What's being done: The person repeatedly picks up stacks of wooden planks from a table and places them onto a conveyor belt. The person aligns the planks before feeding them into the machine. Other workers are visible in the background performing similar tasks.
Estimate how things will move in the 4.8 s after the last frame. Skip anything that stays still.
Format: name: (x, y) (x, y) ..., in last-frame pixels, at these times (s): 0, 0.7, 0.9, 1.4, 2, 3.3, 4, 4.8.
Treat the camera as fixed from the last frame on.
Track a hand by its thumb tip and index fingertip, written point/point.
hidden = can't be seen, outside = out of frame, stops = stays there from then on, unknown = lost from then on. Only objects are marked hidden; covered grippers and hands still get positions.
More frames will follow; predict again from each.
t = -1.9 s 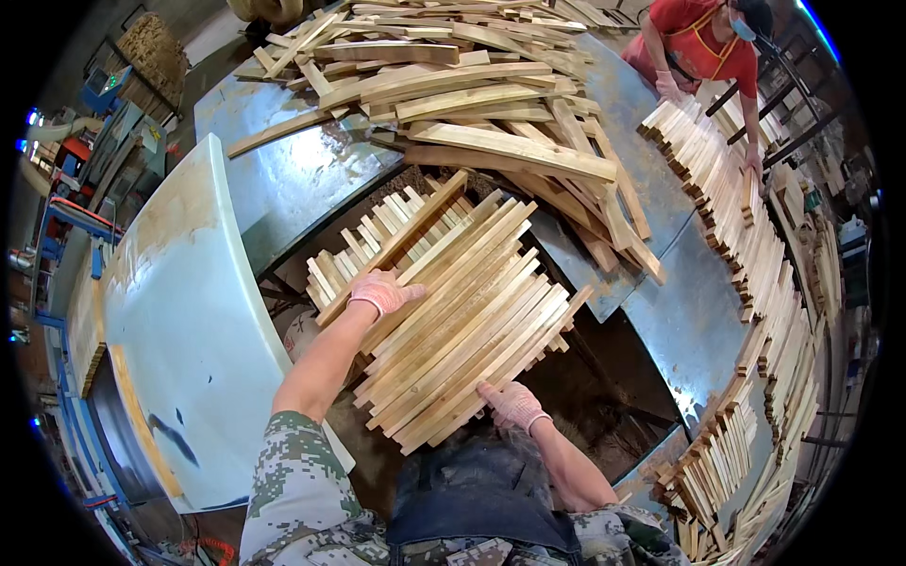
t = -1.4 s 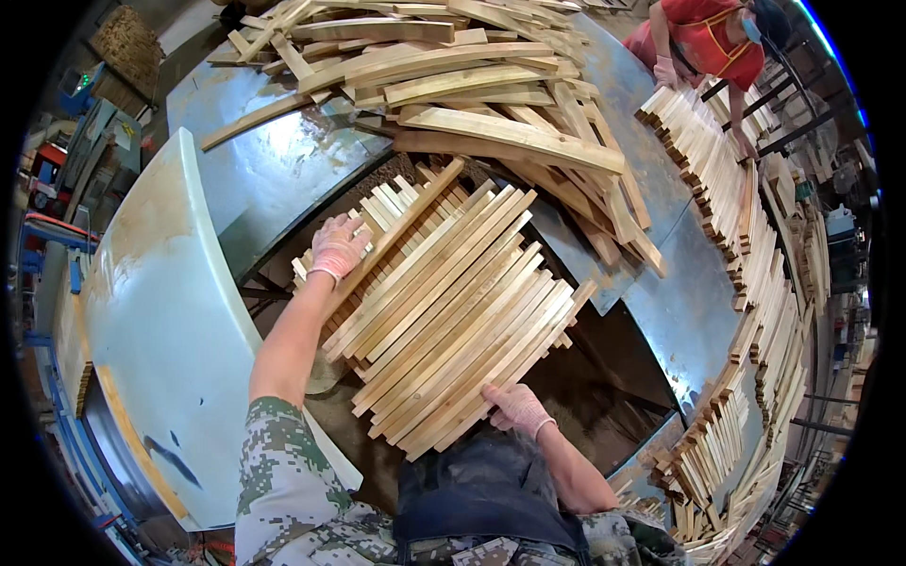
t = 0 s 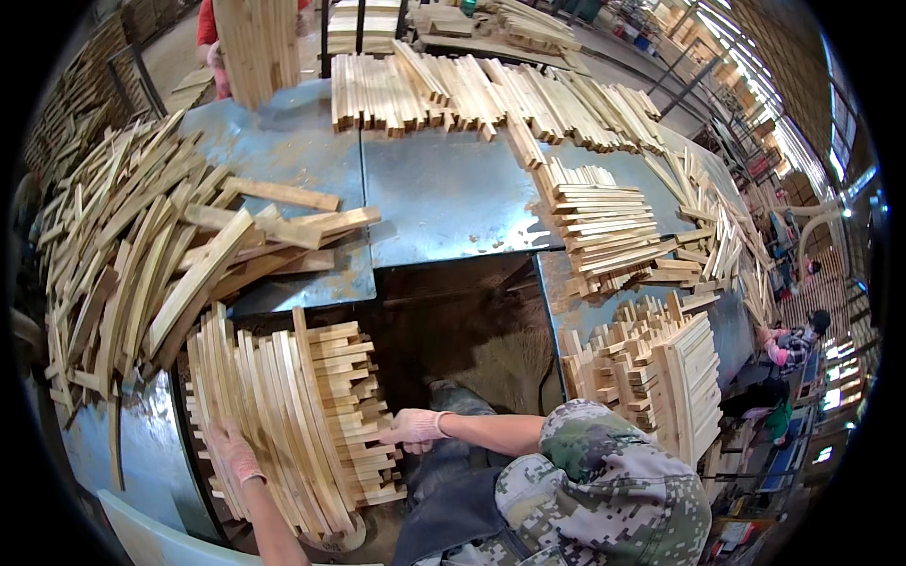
layer of tan wooden planks: (266, 424) (258, 361) stops
slim bunch of wooden planks: (527, 149) (527, 149) (527, 149) (527, 149) (512, 123) (491, 140) (352, 79) (352, 79)
left hand: (227, 421)/(211, 415) (417, 331)/(412, 329) (443, 314)/(436, 314) (434, 262)/(425, 266) (436, 206)/(424, 215) (508, 135)/(499, 129) (499, 160)/(478, 154) (441, 135)/(410, 133)
right hand: (382, 439)/(401, 448) (475, 319)/(475, 333) (489, 297)/(494, 315) (477, 281)/(475, 291) (520, 166)/(536, 149) (471, 201)/(465, 205) (508, 172)/(508, 179) (509, 142)/(517, 145)

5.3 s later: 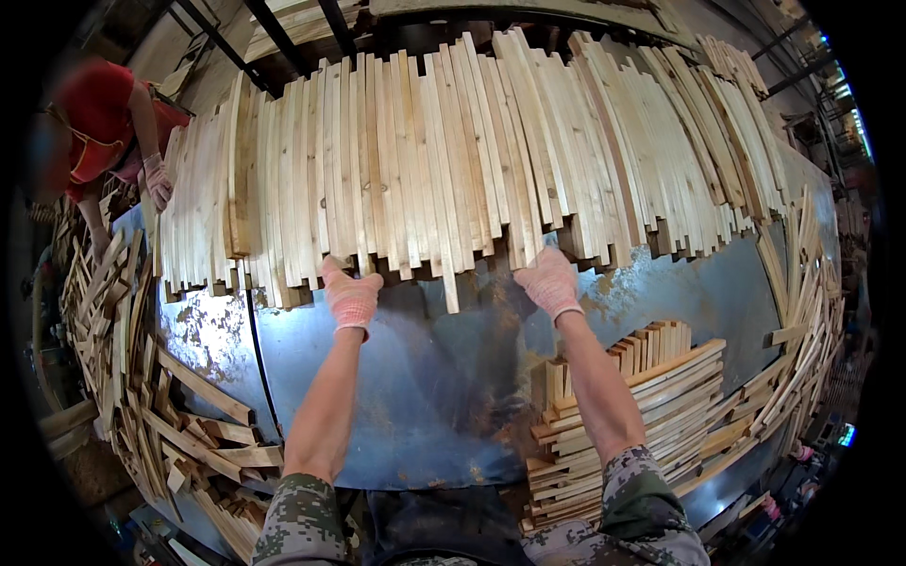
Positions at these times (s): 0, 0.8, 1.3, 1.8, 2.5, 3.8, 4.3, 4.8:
wide batch of knotty wooden planks: (432, 163) (423, 257) (420, 245) (413, 249) (434, 260) (455, 305) (372, 304) (233, 498)
left hand: (373, 280)/(333, 261) (384, 386)/(338, 360) (383, 377)/(336, 355) (383, 365)/(335, 341) (374, 332)/(345, 326) (383, 423)/(373, 382) (340, 539)/(304, 494) outside
right hand: (522, 272)/(539, 262) (528, 400)/(542, 387) (532, 352)/(547, 340) (527, 304)/(535, 287) (542, 270)/(561, 239) (564, 357)/(563, 326) (488, 465)/(489, 415) outside

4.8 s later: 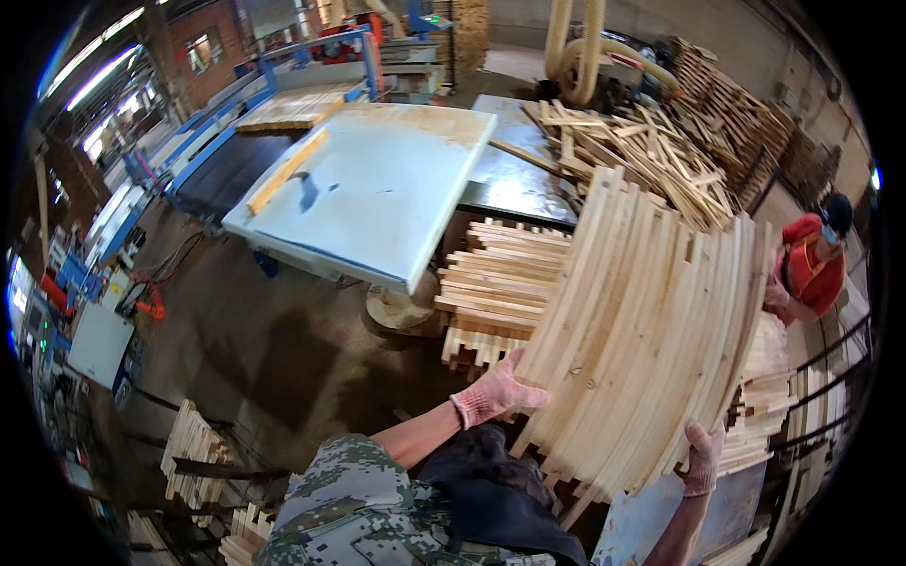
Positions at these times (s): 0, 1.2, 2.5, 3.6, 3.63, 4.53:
wide batch of knotty wooden planks: (644, 340) (370, 189) (341, 177) (338, 177) (333, 175) (224, 153)
single yellowish wooden plank: (289, 170) (289, 170) (294, 176) (294, 168) (292, 167) (213, 160)
left hand: (546, 400)/(544, 353) (327, 220)/(319, 220) (286, 195)/(287, 187) (286, 185)/(293, 171) (283, 185)/(290, 170) (218, 167)/(216, 159)
right hand: (694, 424)/(704, 398) (426, 219)/(430, 216) (408, 177)/(422, 199) (409, 185)/(426, 209) (401, 183)/(417, 207) (248, 153)/(257, 155)

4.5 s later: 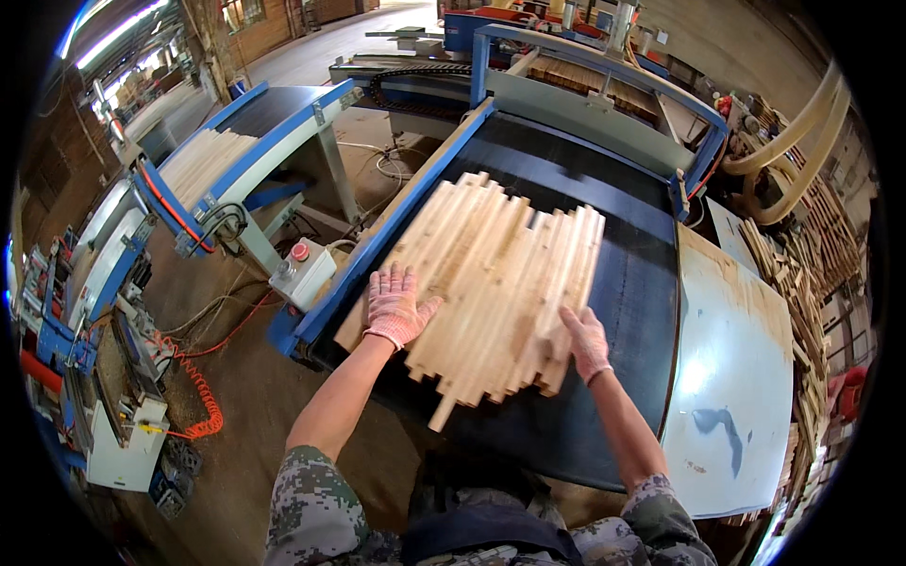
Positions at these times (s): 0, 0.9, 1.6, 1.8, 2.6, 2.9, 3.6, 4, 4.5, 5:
wide batch of knotty wooden planks: (488, 290) (515, 310) stops
single yellowish wooden plank: (396, 262) hidden hidden hidden hidden hidden hidden (379, 246) stops
small bundle of wooden planks: hidden hidden hidden hidden hidden hidden hidden (726, 517) (683, 439) (578, 359)
left hand: (436, 300)/(409, 265) (532, 313)/(527, 289) (607, 540)/(605, 532) (552, 519)/(544, 509) outside outside outside (558, 544)/(544, 542) outside outside
right hand: (566, 311)/(570, 310) (538, 497)/(539, 478) outside outside unknown

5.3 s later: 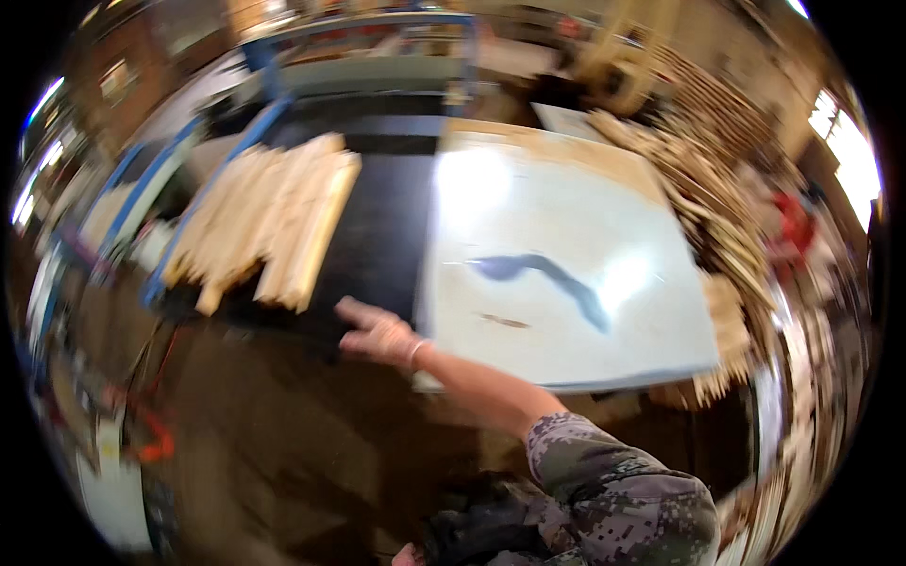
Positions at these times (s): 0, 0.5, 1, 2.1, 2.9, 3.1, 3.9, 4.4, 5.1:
wide batch of pale wooden planks: outside outside outside outside outside outside outside (702, 478) (540, 329)
left hand: (407, 529)/(412, 538) (425, 450)/(420, 454) (617, 497)/(612, 498) (721, 561)/(724, 547) (716, 559)/(711, 562) (719, 560)/(711, 563) (729, 522)/(734, 509) (665, 435)/(665, 404) (464, 297)/(444, 287)
right hand: (351, 342)/(349, 303) (571, 517)/(570, 506) outside outside outside outside outside (691, 539)/(690, 529) (635, 337)/(629, 337)

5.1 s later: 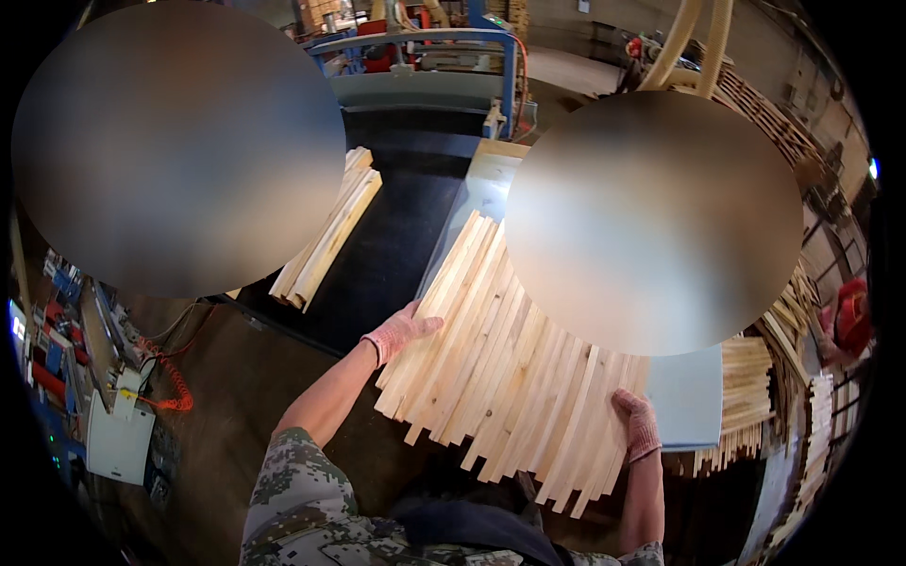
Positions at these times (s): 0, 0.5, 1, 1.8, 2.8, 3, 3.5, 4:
wide batch of pale wooden planks: (510, 368) (455, 285) (436, 274) (383, 253) (392, 253) (398, 255) stops
narrow batch of pale wooden planks: hidden hidden hidden (538, 335) (526, 313) stops
left hand: (445, 322)/(436, 309) (393, 269)/(361, 261) (431, 284)/(408, 271) (513, 324)/(493, 307) (229, 255)/(221, 249) (209, 244)/(191, 233) (202, 233)/(184, 225) (194, 236)/(182, 222)
right hand: (620, 394)/(616, 392) (531, 294)/(538, 283) (500, 282)/(514, 283) (579, 321)/(607, 321) (447, 293)/(466, 264) (463, 278)/(481, 264) (482, 279)/(497, 274) (465, 280)/(480, 278)

